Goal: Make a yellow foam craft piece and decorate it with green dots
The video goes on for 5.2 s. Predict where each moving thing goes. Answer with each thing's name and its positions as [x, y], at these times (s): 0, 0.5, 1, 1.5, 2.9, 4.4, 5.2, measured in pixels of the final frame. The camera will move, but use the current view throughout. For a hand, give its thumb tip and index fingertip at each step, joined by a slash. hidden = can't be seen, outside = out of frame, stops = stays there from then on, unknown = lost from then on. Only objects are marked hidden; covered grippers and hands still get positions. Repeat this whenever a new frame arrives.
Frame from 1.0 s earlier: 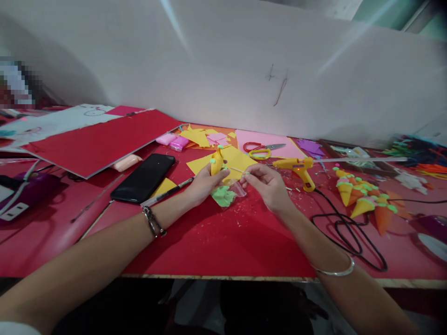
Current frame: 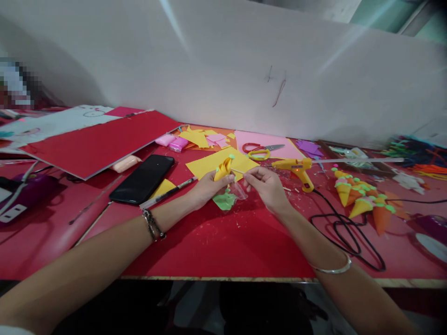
left hand: [236, 176]/[234, 180] [228, 168]/[232, 173] [234, 179]/[234, 175] [235, 178]/[233, 179] [241, 183]/[240, 184] [241, 186]/[241, 181] [236, 178]/[234, 172]
right hand: [245, 175]/[244, 178] [244, 176]/[233, 169] [247, 173]/[239, 170] [246, 173]/[242, 169] [241, 176]/[237, 174] [245, 172]/[239, 168] [238, 182]/[235, 180]

